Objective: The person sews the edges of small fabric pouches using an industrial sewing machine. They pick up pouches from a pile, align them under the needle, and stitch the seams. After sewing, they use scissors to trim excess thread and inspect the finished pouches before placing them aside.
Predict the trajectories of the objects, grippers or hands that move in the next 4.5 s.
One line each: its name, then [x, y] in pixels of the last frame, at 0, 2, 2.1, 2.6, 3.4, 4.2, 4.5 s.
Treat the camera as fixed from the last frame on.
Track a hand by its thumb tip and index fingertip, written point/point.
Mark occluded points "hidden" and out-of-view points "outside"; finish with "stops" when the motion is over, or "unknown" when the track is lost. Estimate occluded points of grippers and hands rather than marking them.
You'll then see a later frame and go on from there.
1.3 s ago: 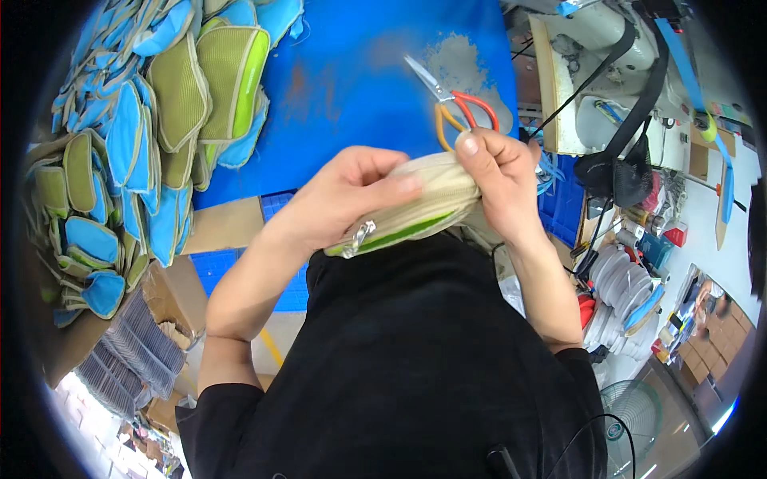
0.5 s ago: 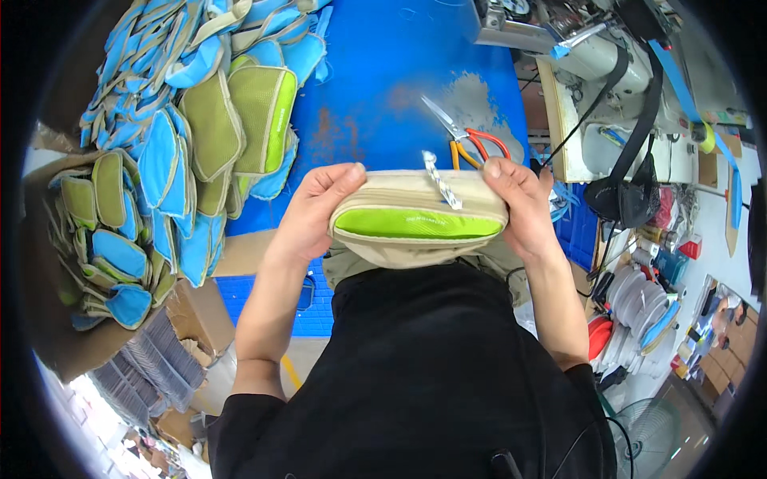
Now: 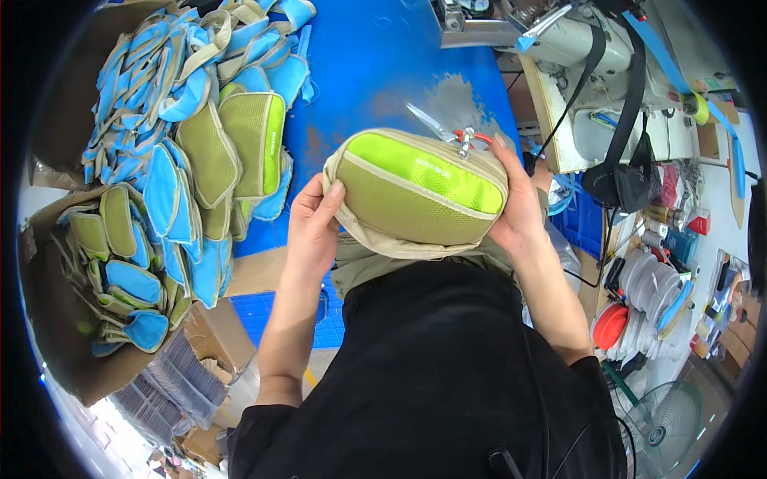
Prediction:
blue binding tape: [662, 57] [674, 59] [671, 56] [674, 68] stops
metal swing-out tape binder guide: [545, 25] [545, 25] [545, 25] [543, 17] [500, 9] [499, 0] [500, 0]
left hand: [331, 184]/[348, 168] [415, 50]/[408, 50] [404, 57]/[397, 57] [540, 54]/outside [499, 24]/outside [453, 32]/[406, 1] [445, 32]/[425, 19]

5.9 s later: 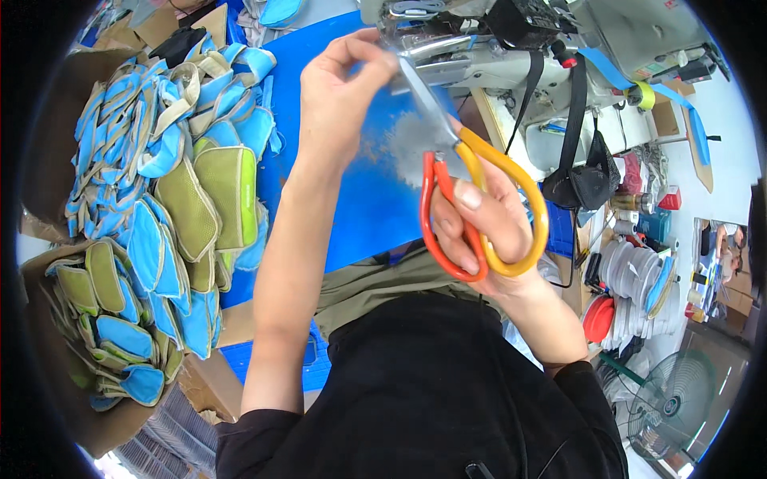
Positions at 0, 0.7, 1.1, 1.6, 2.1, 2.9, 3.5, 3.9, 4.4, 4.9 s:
scissors with red and yellow handles: [453, 150] [421, 146] [406, 152] [434, 205] [425, 211] [424, 161] stops
blue and beige zipper gusset loop: hidden hidden hidden hidden hidden hidden hidden [172, 135] [105, 158] [371, 263]
left hand: [393, 63]/[388, 65] [387, 60]/[383, 64] [385, 65]/[383, 71] [386, 67]/[379, 72] [386, 67]/[379, 68] [314, 213]/[306, 212] [176, 255]/[168, 254] [180, 142]/[159, 138] [83, 176]/[87, 175] [385, 277]/[380, 245]
right hand: [457, 187]/[438, 124] [417, 192]/[412, 130] [391, 201]/[406, 132] [426, 250]/[428, 183] [420, 251]/[422, 196] [439, 210]/[436, 189] [472, 283]/[483, 284] [472, 290]/[477, 302] [467, 281]/[472, 280] [353, 293]/[336, 244]

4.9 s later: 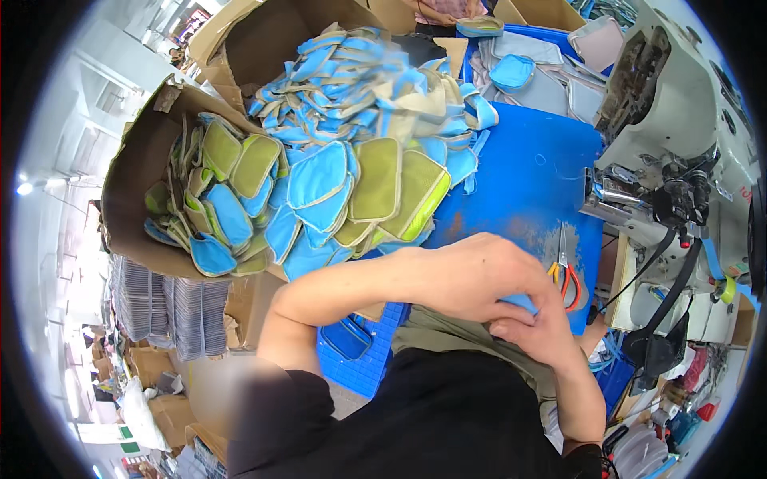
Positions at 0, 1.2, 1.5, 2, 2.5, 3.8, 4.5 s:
blue and beige zipper gusset loop: [518, 305] [485, 261] [483, 266] [498, 268] [509, 258] [532, 268] [507, 279]
left hand: [520, 319]/[532, 297] [461, 187]/[481, 189] [456, 192]/[486, 195] [463, 194]/[494, 210] [461, 168]/[475, 165] [537, 247]/[538, 215] [497, 259]/[506, 254]
right hand: [493, 316]/[503, 281] [508, 349]/[508, 333] [506, 351]/[505, 338] [497, 349]/[498, 340] [532, 346]/[540, 346] [541, 289]/[544, 288] [533, 297]/[538, 300]

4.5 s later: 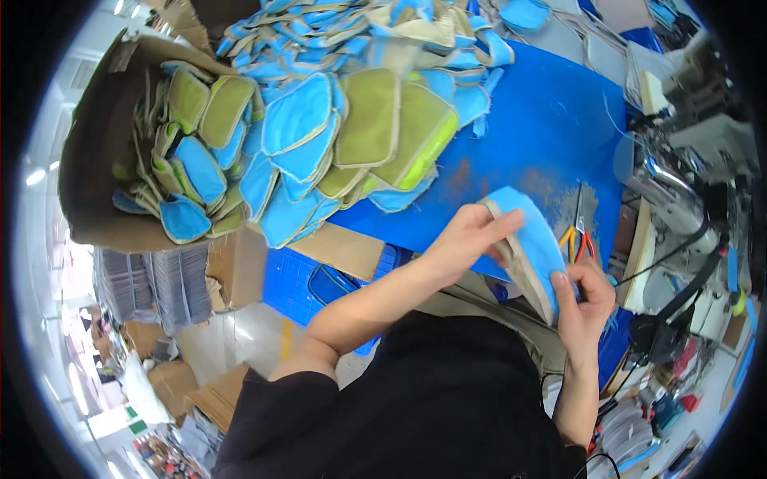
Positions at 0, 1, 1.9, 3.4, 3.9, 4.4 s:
blue and beige zipper gusset loop: [527, 249] [488, 292] [552, 280] [549, 276] [549, 280] [547, 288]
olive mesh pouch panel: [368, 117] [370, 117] [540, 232] [556, 238] [547, 254] [542, 261]
left hand: [518, 224]/[526, 218] [377, 77]/[390, 71] [542, 244]/[547, 230] [547, 234]/[545, 229] [535, 249]/[531, 244] [534, 259]/[528, 255]
right hand: [556, 274]/[561, 277] [502, 338]/[503, 333] [570, 281]/[576, 280] [569, 285]/[573, 285] [569, 290]/[585, 306] [566, 296]/[580, 313]

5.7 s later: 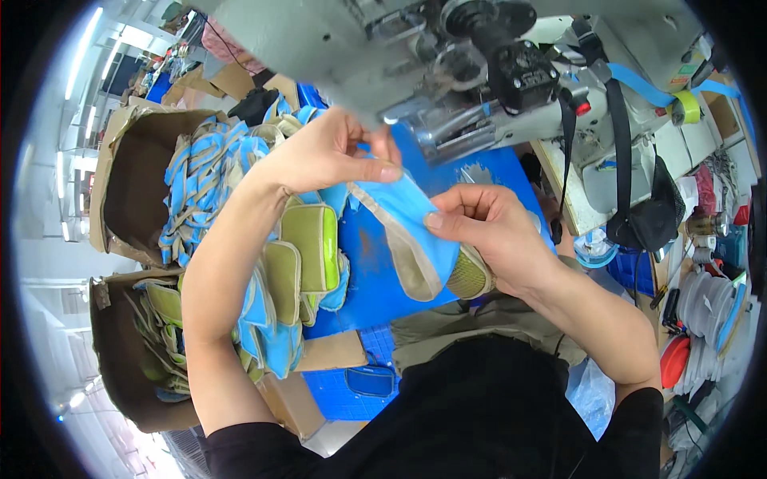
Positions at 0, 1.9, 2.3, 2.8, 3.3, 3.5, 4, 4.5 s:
blue and beige zipper gusset loop: [410, 234] [439, 236] [437, 252] [408, 215] [437, 222] [439, 216] [443, 216] [409, 208]
olive mesh pouch panel: [470, 273] hidden [468, 215] [442, 199] [464, 201] [468, 199] [467, 192] [443, 195]
left hand: [395, 181]/[389, 167] [479, 352]/[485, 338] [423, 192]/[429, 168] [402, 211]/[387, 195] [444, 212]/[461, 170] [446, 207]/[465, 166] [447, 206]/[466, 165] [410, 208]/[399, 190]
right hand: [429, 223]/[423, 217] [482, 269]/[457, 269] [447, 323]/[448, 320] [452, 247]/[468, 219] [468, 222]/[461, 193] [471, 225]/[465, 191] [475, 205]/[462, 197] [454, 209]/[447, 201]

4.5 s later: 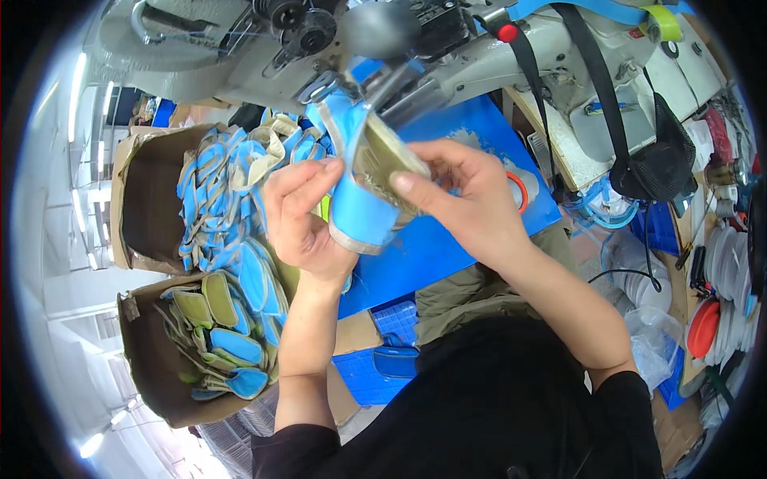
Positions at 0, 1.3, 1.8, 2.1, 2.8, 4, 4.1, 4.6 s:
blue and beige zipper gusset loop: [357, 180] [377, 157] [379, 158] [372, 155] [349, 159] [368, 154] [367, 154] [343, 166]
olive mesh pouch panel: [391, 162] hidden hidden hidden [376, 144] hidden hidden [375, 163]
left hand: [361, 180]/[336, 164] [397, 181]/[388, 162] [383, 161]/[376, 143] [378, 146]/[370, 130] [316, 128]/[337, 122] [379, 128]/[376, 124] [377, 124]/[372, 118] [322, 122]/[342, 119]
right hand: [404, 173]/[402, 167] [419, 197]/[416, 189] [407, 175]/[404, 167] [390, 152]/[386, 142] [384, 150]/[388, 132] [393, 150]/[393, 135] [389, 150]/[391, 132] [379, 158]/[393, 142]

